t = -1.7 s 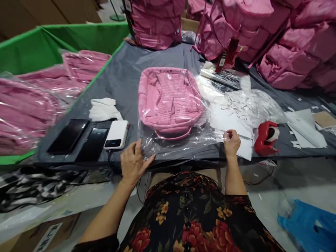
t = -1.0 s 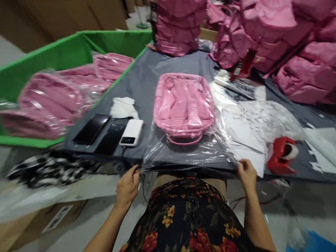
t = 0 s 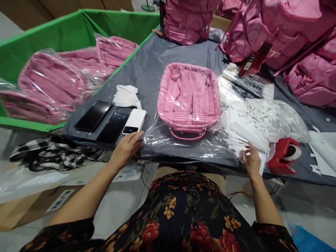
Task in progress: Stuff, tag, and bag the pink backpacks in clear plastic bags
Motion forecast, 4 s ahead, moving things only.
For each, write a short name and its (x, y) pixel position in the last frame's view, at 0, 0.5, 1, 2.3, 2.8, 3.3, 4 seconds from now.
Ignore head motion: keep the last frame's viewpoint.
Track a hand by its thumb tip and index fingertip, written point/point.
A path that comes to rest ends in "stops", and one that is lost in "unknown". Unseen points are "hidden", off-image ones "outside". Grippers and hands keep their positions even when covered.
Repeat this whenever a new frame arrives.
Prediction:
left hand: (142, 141)/(145, 137) (144, 138)/(150, 138) (163, 127)/(157, 116) (181, 123)/(176, 127) unknown
right hand: (240, 148)/(240, 145) (248, 139)/(240, 141) (239, 127)/(235, 133) (299, 168)/(293, 173) (294, 168)/(293, 173) (248, 142)/(245, 148) (202, 122)/(207, 118)

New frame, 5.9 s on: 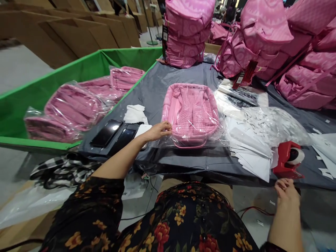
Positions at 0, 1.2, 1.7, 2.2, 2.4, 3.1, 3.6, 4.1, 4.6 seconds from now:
pink backpack in clear plastic bag: (191, 113) (191, 113) (194, 117) (70, 7) (31, 20) (108, 84) stops
stack of pink backpacks: (187, 42) (187, 42) (187, 42) (187, 42) (187, 42) (187, 42) (187, 42) (177, 33) (173, 35)
pink shark-pattern backpack: (191, 10) (191, 10) (191, 10) (191, 10) (191, 10) (191, 10) (191, 10) (186, 10) (179, 2)
left hand: (173, 133)/(170, 135) (170, 124)/(170, 122) (175, 121)/(175, 115) (3, 60)/(18, 63) (64, 114)/(71, 114) (172, 120)/(172, 117) (166, 105)/(165, 101) (167, 108)/(164, 96) (167, 106)/(164, 96)
right hand: (287, 171)/(289, 183) (186, 122)/(188, 127) (202, 145)/(215, 132) (119, 91)/(126, 65) (107, 145)/(99, 124) (204, 150)/(194, 144) (197, 85)/(196, 86) (174, 70)/(175, 63) (170, 83)/(169, 81)

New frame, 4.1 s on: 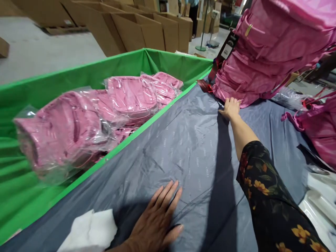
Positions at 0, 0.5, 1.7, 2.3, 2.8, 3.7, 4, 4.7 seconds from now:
stack of pink backpacks: (265, 59) (265, 75) hidden hidden hidden hidden hidden hidden
pink shark-pattern backpack: (302, 14) outside hidden hidden hidden hidden hidden hidden
left hand: (181, 222)/(185, 192) (184, 213)/(185, 186) unknown
right hand: (220, 108)/(227, 99) (209, 144)/(208, 139) unknown

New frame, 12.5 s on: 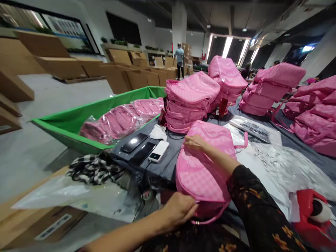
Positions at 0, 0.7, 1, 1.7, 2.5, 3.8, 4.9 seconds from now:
pink shark-pattern backpack: (206, 167) (215, 160) (212, 162) (213, 158) (212, 157) stops
left hand: (197, 200)/(191, 207) (217, 201)/(210, 197) (205, 200)/(205, 201) (195, 173)/(194, 167) (192, 177)/(190, 178) (224, 217)/(223, 213) (200, 176)/(191, 161)
right hand: (186, 144)/(186, 145) (230, 205)/(226, 199) (249, 170)/(247, 173) (222, 198)/(220, 188) (219, 194)/(216, 185) (208, 208)/(205, 211) (232, 200)/(232, 202)

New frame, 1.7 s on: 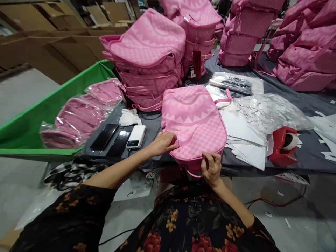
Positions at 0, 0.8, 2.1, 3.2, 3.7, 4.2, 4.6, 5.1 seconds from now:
pink shark-pattern backpack: (193, 126) (191, 126) (191, 121) (191, 124) (198, 118) (187, 124) (183, 117) (184, 119)
left hand: (177, 146)/(176, 141) (174, 150)/(172, 153) (210, 173)/(209, 170) (180, 148)/(167, 137) unknown
right hand: (205, 160)/(202, 152) (202, 158)/(199, 150) (197, 170)/(196, 172) (215, 158)/(217, 159) (170, 166)/(170, 164) (173, 170)/(173, 168) (239, 149)/(243, 148) (241, 143)/(243, 146)

